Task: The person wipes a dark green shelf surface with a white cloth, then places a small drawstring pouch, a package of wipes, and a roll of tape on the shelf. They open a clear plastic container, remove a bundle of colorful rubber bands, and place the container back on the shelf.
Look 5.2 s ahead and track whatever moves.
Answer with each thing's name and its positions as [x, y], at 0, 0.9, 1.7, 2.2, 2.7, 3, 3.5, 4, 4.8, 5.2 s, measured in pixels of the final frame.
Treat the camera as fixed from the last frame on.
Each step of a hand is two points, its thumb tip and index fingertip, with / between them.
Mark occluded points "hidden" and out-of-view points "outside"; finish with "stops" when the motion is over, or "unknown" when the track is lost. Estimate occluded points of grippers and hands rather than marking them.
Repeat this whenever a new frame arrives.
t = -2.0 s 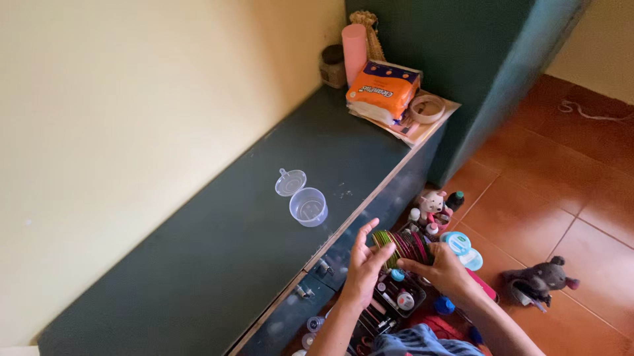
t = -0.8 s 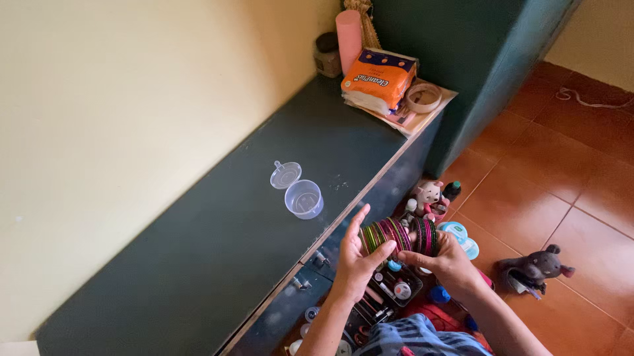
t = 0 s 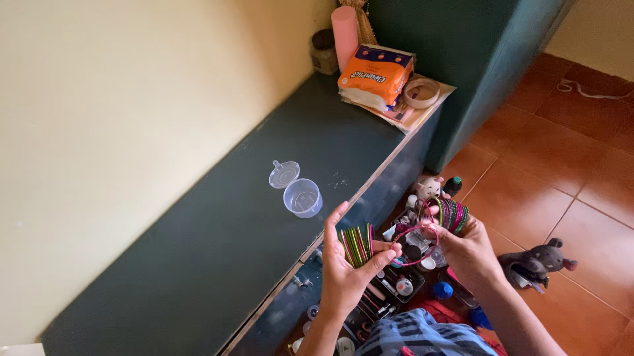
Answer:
bundle of colorful bangles: [402, 233] [404, 234] [412, 238] [412, 239] [412, 240] [412, 239] [404, 241] [403, 247] [408, 245] [399, 250]
left hand: [390, 249]/[351, 203] [385, 249]/[355, 207] [408, 280]/[374, 220] [409, 284]/[377, 225] [408, 287]/[379, 228] [405, 280]/[381, 227] [374, 254]/[355, 217] [371, 249]/[353, 217] [378, 249]/[361, 217] [372, 242]/[364, 219]
right hand: [433, 225]/[431, 214] [435, 233]/[426, 216] [437, 238]/[429, 214] [434, 239]/[427, 215] [433, 240]/[424, 218] [428, 241]/[424, 220] [439, 244]/[427, 223] [441, 251]/[426, 227] [440, 252]/[431, 229] [422, 250]/[414, 233]

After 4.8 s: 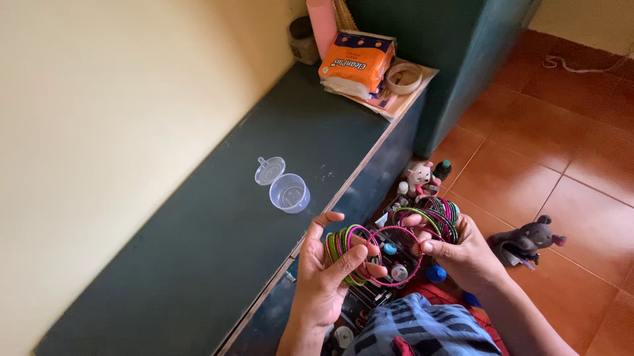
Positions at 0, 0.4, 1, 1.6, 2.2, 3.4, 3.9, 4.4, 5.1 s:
bundle of colorful bangles: [392, 240] [383, 246] [376, 252] [374, 252] [369, 250] [363, 252] [370, 240] [380, 238] [381, 247]
left hand: [359, 247]/[343, 215] [353, 240]/[346, 217] [367, 254]/[357, 223] [363, 254]/[349, 220] [371, 262]/[337, 212] [345, 244]/[332, 216] [308, 228]/[344, 212] [312, 231]/[357, 218] [316, 229]/[352, 207]
right hand: [425, 244]/[416, 222] [407, 244]/[400, 227] [391, 251]/[384, 238] [392, 250]/[388, 241] [390, 247]/[385, 240] [390, 248]/[387, 246] [411, 227]/[429, 217] [401, 251]/[390, 233] [396, 270]/[386, 238]

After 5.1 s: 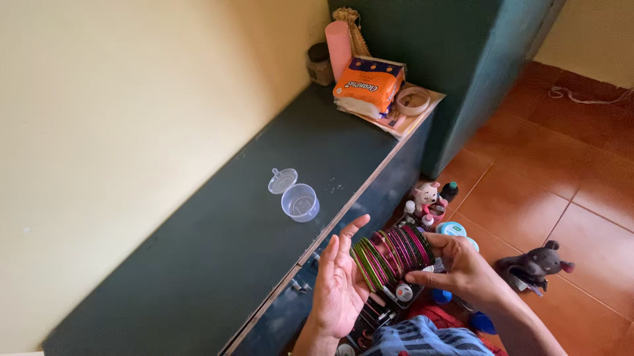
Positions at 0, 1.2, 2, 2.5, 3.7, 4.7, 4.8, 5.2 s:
bundle of colorful bangles: [392, 256] [387, 260] [390, 259] [393, 258] [404, 257] [395, 242] [395, 245] [394, 236]
left hand: [332, 234]/[366, 215] [320, 231]/[364, 211] [381, 278]/[367, 206] [377, 299]/[367, 208] [394, 264]/[355, 217] [381, 256]/[361, 208] [361, 251]/[355, 217] [307, 232]/[275, 215]
right hand: [406, 280]/[396, 248] [415, 281]/[393, 255] [405, 286]/[389, 267] [394, 290]/[388, 276] [387, 288]/[391, 253] [388, 267]/[394, 243] [388, 261]/[390, 248] [380, 255]/[381, 243]

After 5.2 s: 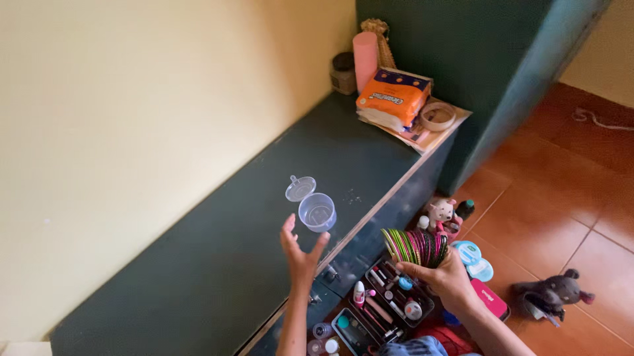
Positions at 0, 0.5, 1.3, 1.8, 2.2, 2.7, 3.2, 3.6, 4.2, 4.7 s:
bundle of colorful bangles: [416, 248] [369, 223] [320, 218] [322, 217] [322, 216] [322, 217] hidden hidden hidden hidden
left hand: [326, 236]/[296, 217] [338, 237]/[300, 212] [336, 235]/[306, 213] [336, 235]/[306, 210] [336, 234]/[311, 208] [335, 234]/[305, 208] [332, 231]/[304, 208] [330, 231]/[312, 210] stops
right hand: [400, 266]/[401, 254] [357, 241]/[367, 230] [330, 223]/[329, 221] [340, 221]/[329, 224] [348, 229]/[319, 221] [332, 168]/[334, 178] [326, 217]/[321, 209] [330, 229]/[317, 213] [331, 223]/[327, 215] [334, 240]/[315, 216]

